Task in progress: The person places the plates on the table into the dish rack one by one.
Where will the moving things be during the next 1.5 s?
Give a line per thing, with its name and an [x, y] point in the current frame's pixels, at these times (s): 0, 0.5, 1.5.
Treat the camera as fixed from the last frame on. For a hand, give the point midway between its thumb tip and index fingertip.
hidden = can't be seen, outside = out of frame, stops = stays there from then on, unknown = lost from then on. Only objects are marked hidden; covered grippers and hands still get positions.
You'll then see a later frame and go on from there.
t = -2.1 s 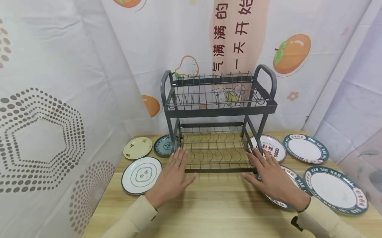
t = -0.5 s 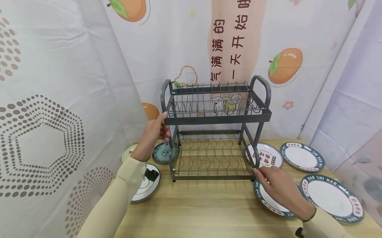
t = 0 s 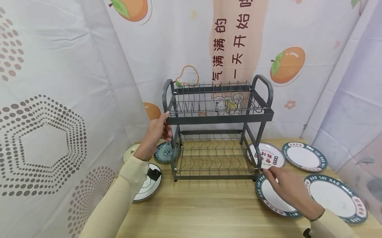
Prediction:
right hand: [266, 175] [280, 176] [312, 180]

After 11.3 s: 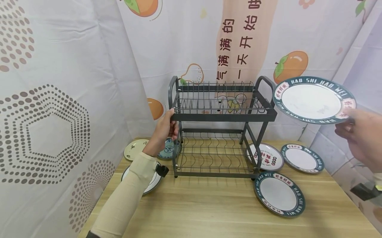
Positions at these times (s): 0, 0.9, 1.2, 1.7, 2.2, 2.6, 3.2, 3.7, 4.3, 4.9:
white plate with teal lettered rim: hidden [304, 89] [300, 88] [292, 84] [285, 80] [279, 77] [268, 74] [261, 80] stops

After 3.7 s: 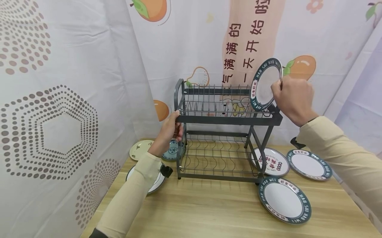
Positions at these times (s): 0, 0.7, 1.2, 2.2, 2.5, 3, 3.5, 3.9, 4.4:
right hand: [284, 87] [288, 89] [282, 91] [302, 109] [308, 118] [313, 130] [320, 142] [323, 150] [322, 163]

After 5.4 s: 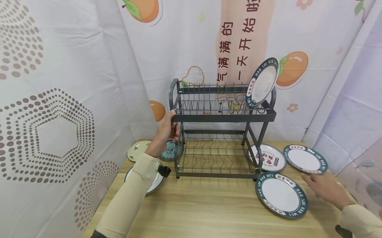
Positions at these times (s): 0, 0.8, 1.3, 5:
right hand: [307, 182] [303, 193] [302, 197] unknown

